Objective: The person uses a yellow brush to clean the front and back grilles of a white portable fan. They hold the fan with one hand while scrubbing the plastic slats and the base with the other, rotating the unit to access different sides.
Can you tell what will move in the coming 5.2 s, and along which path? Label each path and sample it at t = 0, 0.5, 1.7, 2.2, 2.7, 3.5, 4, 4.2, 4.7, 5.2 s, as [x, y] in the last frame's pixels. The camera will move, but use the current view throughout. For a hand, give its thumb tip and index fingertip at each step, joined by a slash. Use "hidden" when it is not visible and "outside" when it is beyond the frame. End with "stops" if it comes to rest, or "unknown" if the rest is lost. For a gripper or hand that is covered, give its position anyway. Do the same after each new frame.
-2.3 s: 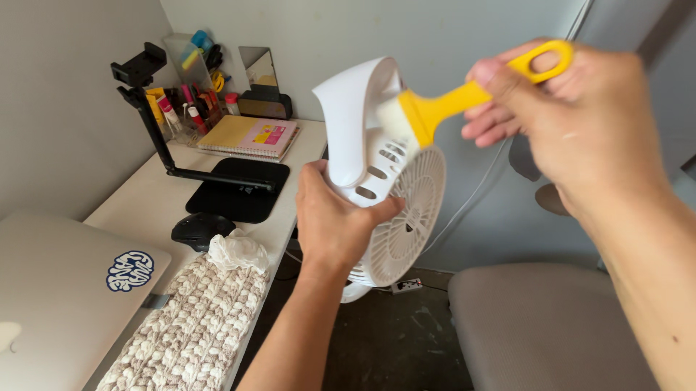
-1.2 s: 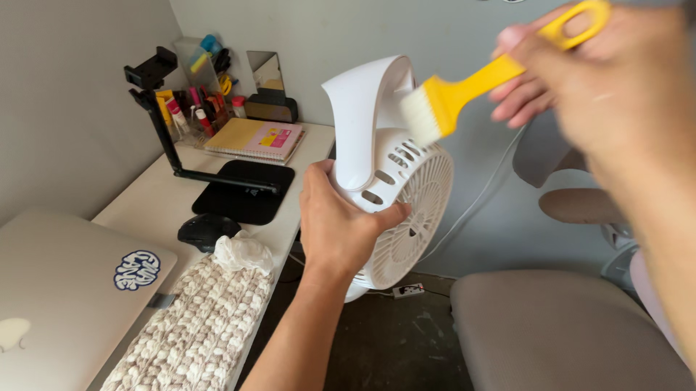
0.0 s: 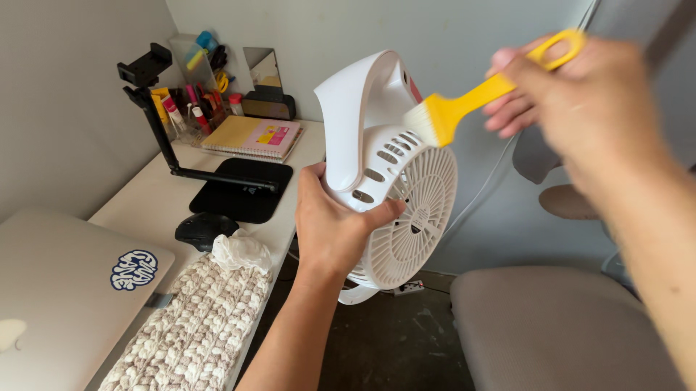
white portable fan: [389, 187] [380, 189] [383, 198] [370, 230] [387, 264] [407, 286] [413, 280] [411, 274] [425, 259] [427, 254]
yellow brush with white bristles: [484, 96] [473, 79] [464, 63] [430, 90] [458, 122] [476, 155] [475, 139] [482, 140] [523, 120] [561, 132]
left hand: [400, 208]/[332, 170] [385, 212]/[326, 178] [358, 233]/[312, 193] [346, 273]/[302, 235] [367, 314]/[316, 276] [374, 344]/[339, 310] [376, 335]/[340, 304] [376, 330]/[340, 294] [376, 303]/[356, 260] [369, 288]/[365, 249]
right hand: [505, 51]/[504, 65] [498, 43]/[496, 57] [501, 4]/[491, 29] [446, 36]/[446, 60] [468, 72]/[466, 92] [493, 113]/[491, 127] [487, 101]/[485, 119] [496, 101]/[495, 120] [555, 76]/[541, 101] [609, 94]/[593, 109]

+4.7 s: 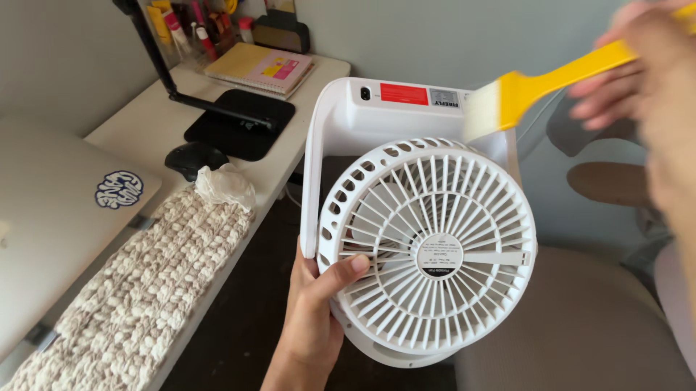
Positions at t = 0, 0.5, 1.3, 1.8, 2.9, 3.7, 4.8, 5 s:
white portable fan: [420, 223] [424, 218] [437, 229] [449, 229] [417, 210] [405, 202] [390, 192] [388, 188]
yellow brush with white bristles: [571, 73] [615, 95] outside outside [679, 114] [690, 120] [682, 108] [656, 123]
left hand: [357, 261]/[347, 214] [352, 245]/[359, 203] [358, 242]/[375, 206] [366, 244]/[387, 206] [319, 230]/[358, 219] [315, 226]/[348, 216] [307, 222]/[335, 208] [308, 219]/[335, 208]
right hand: [630, 14]/[601, 50] [695, 48]/[666, 69] outside outside outside outside outside outside

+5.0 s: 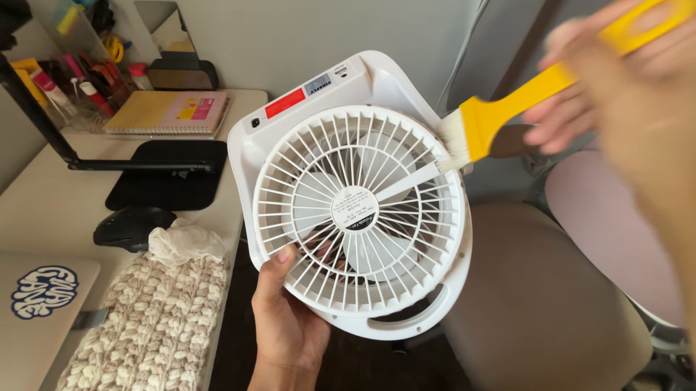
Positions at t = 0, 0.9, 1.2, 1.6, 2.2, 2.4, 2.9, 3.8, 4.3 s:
white portable fan: [352, 195] [344, 170] [353, 192] [373, 198] [373, 200] [375, 199] [377, 204] stops
yellow brush with white bristles: [549, 84] [479, 118] [472, 145] [452, 119] [433, 108] [444, 107] [421, 100] [436, 101] [447, 110]
left hand: [288, 249]/[304, 231] [314, 185]/[290, 173] [334, 204]/[296, 198] [361, 206]/[316, 197] stops
right hand: [584, 32]/[569, 56] [500, 115]/[484, 108] [492, 144]/[487, 138] [467, 107]/[468, 107] [445, 90]/[448, 100] [439, 72]/[450, 93] [422, 73]/[433, 96] [443, 69]/[451, 92] [445, 89]/[450, 108]

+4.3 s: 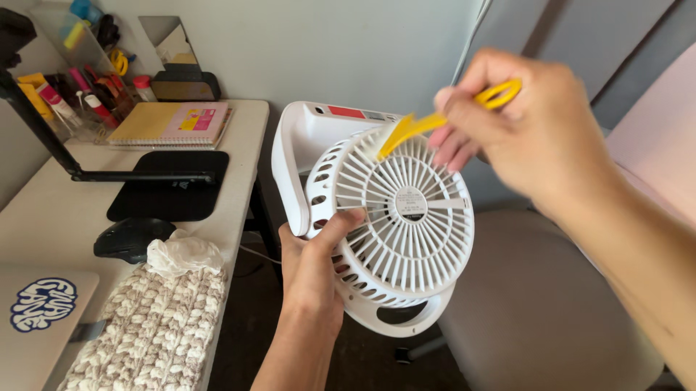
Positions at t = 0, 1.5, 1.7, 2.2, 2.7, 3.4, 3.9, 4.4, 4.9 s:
white portable fan: [376, 212] [355, 264] [358, 263] [373, 252] [360, 225] [359, 189] [345, 170] [338, 150] [330, 115]
yellow brush with white bristles: [437, 121] [421, 218] [409, 222] [420, 199] [383, 184] [409, 126] [422, 97] [412, 123] [412, 114]
left hand: [355, 215]/[317, 205] [344, 250]/[309, 252] [346, 250]/[313, 253] [360, 245]/[325, 243] [346, 222]/[315, 224] [331, 188]/[305, 188] [342, 171]/[297, 171] [357, 170]/[298, 155] [354, 144]/[287, 126]
right hand: [434, 100]/[441, 118] [447, 216]/[441, 224] [428, 226]/[428, 227] [432, 185]/[421, 193] [410, 165]/[401, 175] [424, 111]/[412, 120] [435, 71]/[424, 84] [420, 114]/[416, 111] [425, 114]/[415, 107]

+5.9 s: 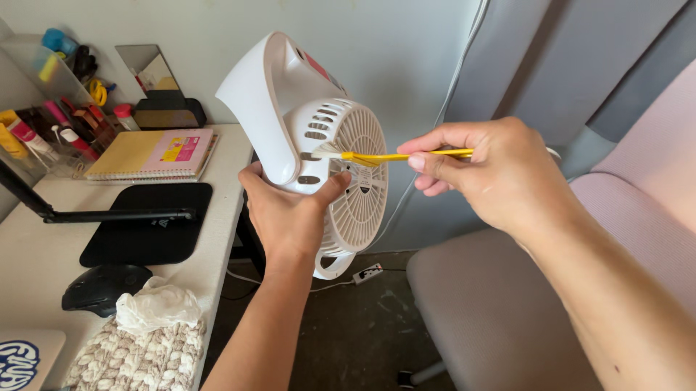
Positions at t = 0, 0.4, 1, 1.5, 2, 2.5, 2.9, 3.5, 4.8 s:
white portable fan: [318, 154] [314, 152] [317, 148] [323, 151] [335, 154] [350, 155] [352, 143] [345, 142] [308, 118]
yellow brush with white bristles: [394, 157] [423, 160] [425, 142] [425, 150] [432, 107] [437, 170] [440, 212] [458, 174] [429, 126]
left hand: [346, 178]/[269, 166] [337, 170]/[264, 162] [339, 167]/[267, 157] [334, 159]/[269, 157] [332, 160]/[279, 159] [342, 155]/[298, 176] [333, 164]/[301, 191] [313, 148]/[248, 180] [339, 137]/[211, 163]
right hand: [418, 160]/[407, 151] [438, 155]/[437, 150] [445, 137]/[438, 132] [440, 148]/[438, 144] [462, 125]/[447, 126] [446, 186]/[413, 202] [450, 161]/[430, 162] [443, 141]/[427, 143] [442, 95]/[433, 101]

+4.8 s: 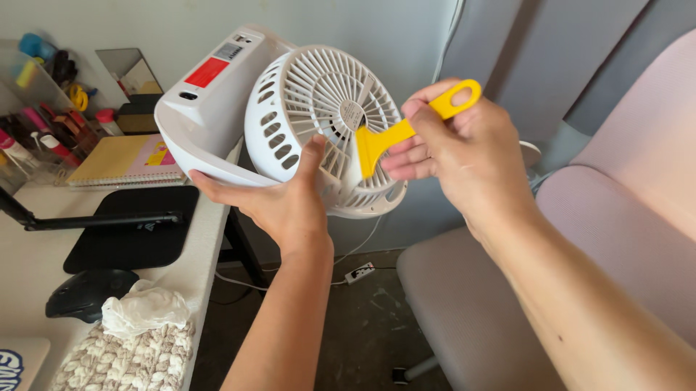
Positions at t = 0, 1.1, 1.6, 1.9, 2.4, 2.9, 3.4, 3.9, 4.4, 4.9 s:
white portable fan: [288, 125] [282, 125] [274, 124] [279, 125] [281, 136] [277, 140] [276, 150] [282, 154] [282, 146] [279, 151]
yellow brush with white bristles: [405, 130] [420, 117] [427, 132] [414, 154] [420, 164] [420, 162] [447, 125] [424, 143] [410, 157] [433, 151]
left hand: [320, 142]/[191, 171] [308, 145]/[181, 177] [298, 143]/[172, 175] [303, 142]/[178, 182] [297, 151]/[178, 188] [293, 155]/[176, 195] [285, 164]/[175, 205] [288, 168]/[181, 209] [287, 162]/[183, 204] [282, 165]/[177, 209]
right hand: [416, 99]/[408, 106] [429, 106]/[431, 115] [445, 120]/[443, 125] [423, 142]/[419, 147] [427, 150]/[424, 155] [435, 149]/[431, 152] [466, 113]/[458, 115] [434, 129]/[427, 128] [417, 136]/[413, 142] [446, 128]/[439, 131]

